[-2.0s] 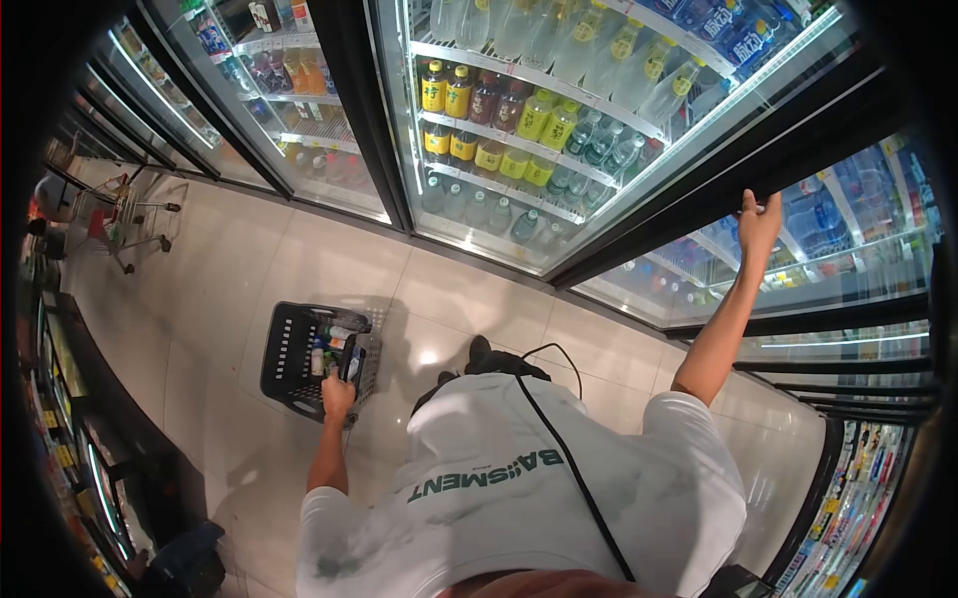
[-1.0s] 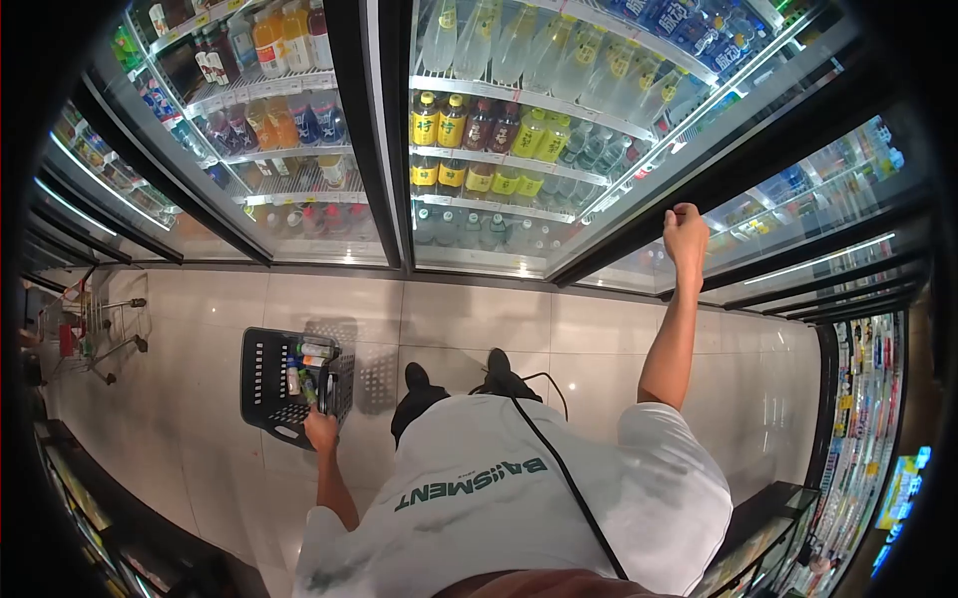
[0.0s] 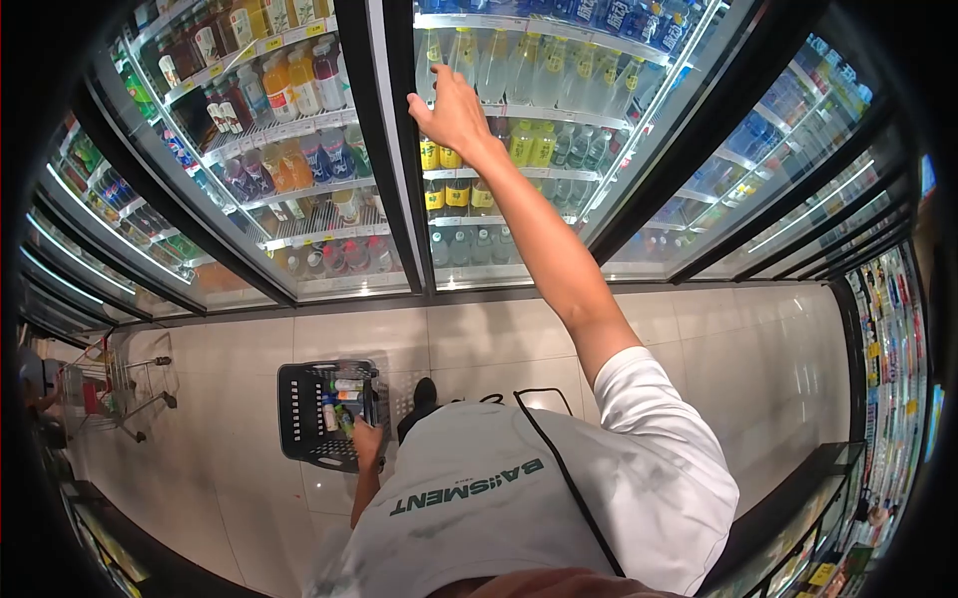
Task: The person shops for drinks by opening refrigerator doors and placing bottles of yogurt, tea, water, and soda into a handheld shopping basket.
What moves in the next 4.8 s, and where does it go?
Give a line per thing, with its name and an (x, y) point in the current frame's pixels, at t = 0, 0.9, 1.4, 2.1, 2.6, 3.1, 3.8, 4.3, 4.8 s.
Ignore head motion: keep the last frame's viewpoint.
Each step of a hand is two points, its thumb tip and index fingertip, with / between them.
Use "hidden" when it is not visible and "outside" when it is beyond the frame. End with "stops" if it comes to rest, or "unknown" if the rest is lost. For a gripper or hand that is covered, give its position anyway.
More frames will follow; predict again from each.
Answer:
black-framed glass refrigerator door: (531, 120) (544, 145) (521, 142) (515, 117) (526, 112) (520, 117) (573, 175) (620, 227) (662, 158)
blue-labeled drink bottle: hidden hidden hidden outside outside (466, 4) (293, 396) (353, 407) (350, 396)
left hand: (377, 426)/(364, 418) (337, 338)/(338, 332) (402, 319)/(409, 317) (494, 28)/(475, 9) outside (492, 20)/outside (276, 383)/(275, 384) (348, 403)/(342, 417) (327, 403)/(329, 400)
right hand: (414, 102)/(439, 71) (398, 123)/(421, 125) (483, 231)/(508, 230) (476, 230)/(496, 226) (450, 205)/(477, 194) (460, 202)/(482, 199) (438, 195)/(451, 204) (485, 162)/(501, 138) (418, 156)/(430, 146)

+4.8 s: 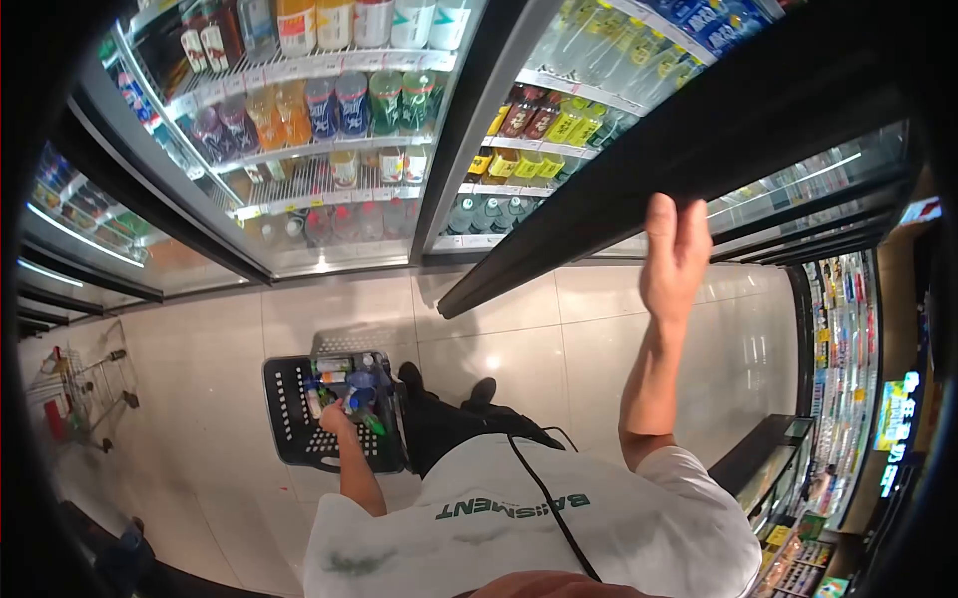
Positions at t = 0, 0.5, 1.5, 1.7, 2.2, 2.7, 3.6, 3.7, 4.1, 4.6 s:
black plastic shopping basket: (332, 410) (332, 410) (332, 410) (332, 410) (332, 410) (332, 410) (332, 410) (332, 410) (332, 410) (345, 425)
black-framed glass refrigerator door: (711, 172) (697, 180) (692, 134) (689, 126) (707, 162) (685, 178) (614, 103) (622, 98) (639, 108) (624, 113)
blue-labeled drink bottle: (359, 392) hidden hidden hidden hidden hidden (331, 393) stops
pale drink bottle with yellow cap: (718, 108) (718, 108) (565, 30) (561, 28) (678, 114) (350, 392) (358, 390) (358, 390) (358, 390) hidden
left hand: (334, 403)/(335, 399) (352, 389)/(361, 386) (579, 28)/outside (582, 18)/outside (660, 105)/(653, 78) (340, 380)/(326, 377) (342, 403)/(341, 406) (337, 407)/(341, 408) (345, 433)/(353, 433) (411, 424)/(398, 434)
right hand: (657, 197)/(659, 182) (694, 252)/(699, 241) (708, 293)/(715, 290) (706, 297)/(721, 277) (711, 299)/(723, 294) (687, 259)/(699, 260) (545, 33)/(552, 35) (545, 31)/(551, 33) (551, 33)/(566, 48) (552, 37)/(568, 46)

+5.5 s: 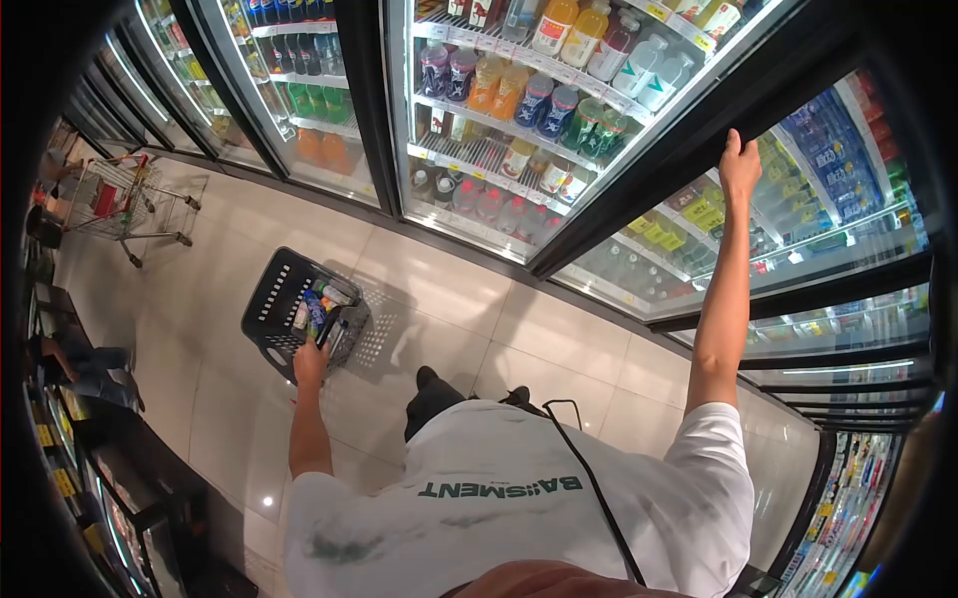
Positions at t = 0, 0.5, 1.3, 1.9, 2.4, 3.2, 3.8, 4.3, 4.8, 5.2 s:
black plastic shopping basket: (305, 314) (285, 304) (272, 295) stops
black-framed glass refrigerator door: (531, 105) (531, 105) (531, 105) (538, 63) (521, 62) (747, 168) (680, 91) (578, 63) (607, 96) (618, 110)
dark tea bottle with white label: hidden hidden hidden outside outside outside outside (239, 246) (282, 309) (297, 290)
left hand: (325, 344)/(314, 347) (298, 339)/(286, 337) (279, 229)/(274, 231) (262, 186)/(267, 197) (275, 61)/(289, 63) outside unknown
right hand: (733, 128)/(741, 132) (735, 135)/(742, 139) (373, 6)/outside (344, 22)/(362, 18) (276, 136)/(293, 131) (281, 190)/(284, 173) (274, 165)/(284, 149) (280, 133)/(290, 128) (294, 92)/(311, 78) (298, 84)/(313, 70)

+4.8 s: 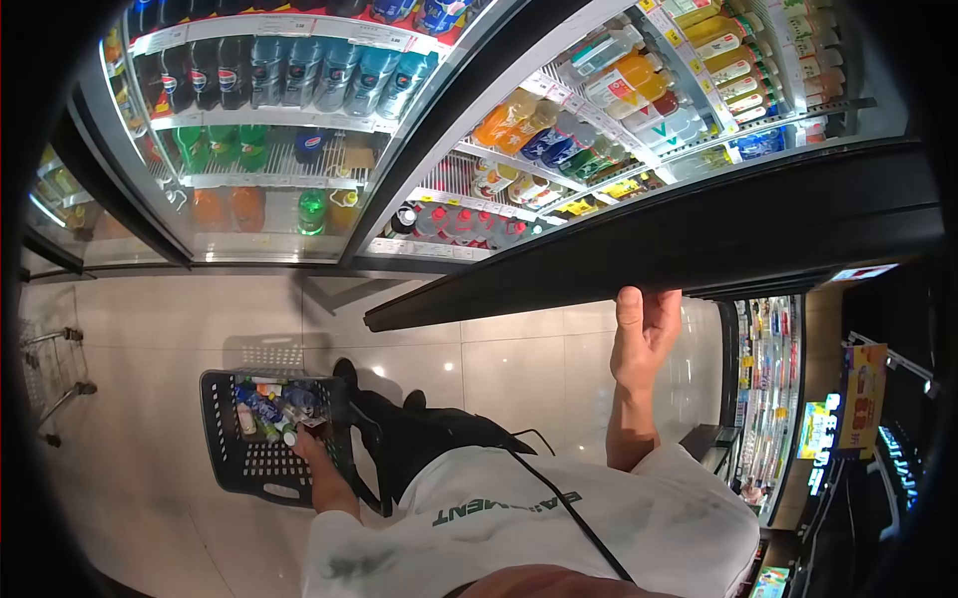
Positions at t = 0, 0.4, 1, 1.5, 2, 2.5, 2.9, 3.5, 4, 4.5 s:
black-framed glass refrigerator door: (718, 224) (729, 226) (758, 240) (761, 245) (725, 182) (720, 168) (729, 187) (711, 166) (715, 160) (729, 178)
dark tea bottle with white label: (305, 438) (300, 405) hidden hidden hidden hidden hidden hidden hidden hidden
left hand: (296, 419)/(296, 429) (297, 408)/(303, 411) (326, 346)/(304, 332) (654, 185)/(644, 156) (648, 75)/(634, 41) (639, 67)/(625, 40) (643, 70)/(640, 42) (626, 58)/(613, 31) (653, 92)/(654, 63) (668, 116)/(672, 80)
right hand: (627, 292)/(637, 265) (625, 275)/(633, 248) (666, 391)/(675, 369) (686, 429)/(692, 414) (676, 398)/(682, 384) (674, 383)/(677, 368) (678, 392)/(685, 378) (677, 392)/(675, 374) (680, 391)/(675, 374) (680, 394)/(683, 378)

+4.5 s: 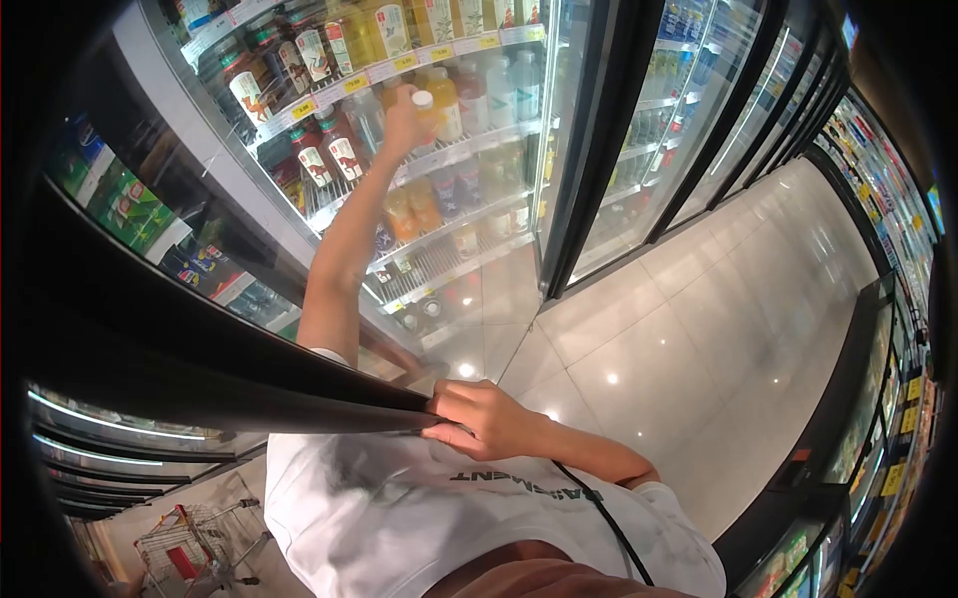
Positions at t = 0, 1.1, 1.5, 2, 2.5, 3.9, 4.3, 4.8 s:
black plastic shopping basket: (405, 507) (405, 507) (405, 507) (405, 507) (393, 514) (340, 553) (331, 563) (340, 550)
black-framed glass refrigerator door: (374, 202) (423, 229) (416, 195) (406, 191) (421, 194) stops
orange drink bottle with white cap: (421, 118) (380, 522) (410, 512) (503, 452) stops
left hand: (441, 116)/(415, 87) (366, 516)/(356, 527) (401, 507)/(400, 515) (396, 491)/(396, 494) (437, 484)/(420, 485) (350, 531)/(347, 531) (345, 533)/(344, 533) (381, 528)/(380, 526)
right hand: (431, 436)/(436, 417) (377, 395)/(387, 383) (297, 304)/(310, 303) (280, 270)/(292, 268) (285, 268)/(298, 260) (280, 273)/(299, 258) (280, 271)/(301, 258) (292, 251)/(311, 232)

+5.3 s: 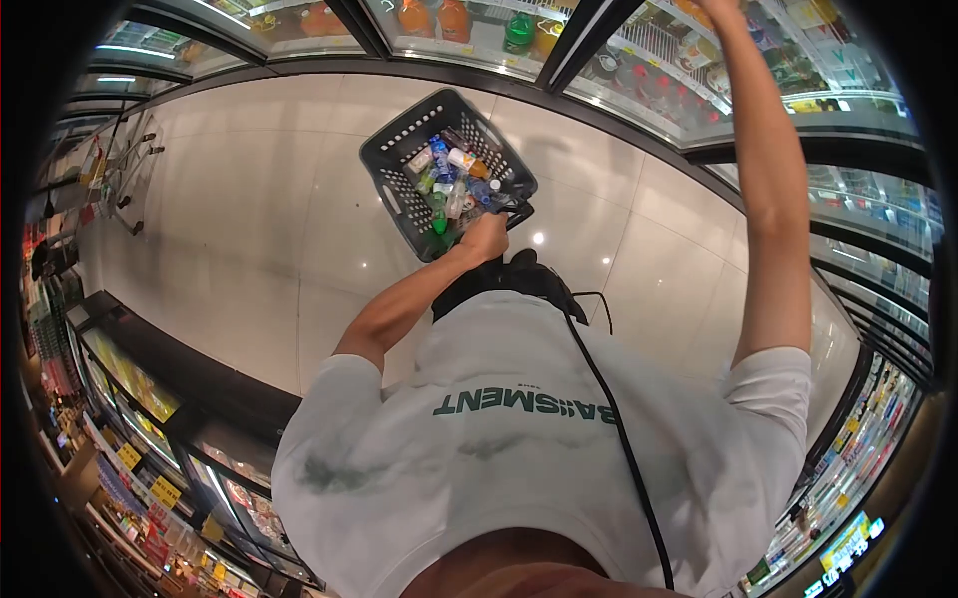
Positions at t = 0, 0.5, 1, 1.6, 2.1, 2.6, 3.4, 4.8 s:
black plastic shopping basket: (464, 180) (579, 194) (625, 218) (588, 201) (578, 189) (548, 185) (401, 35) (401, 35)
black-framed glass refrigerator door: (464, 22) (464, 22) (464, 22) (464, 22) outside outside outside outside

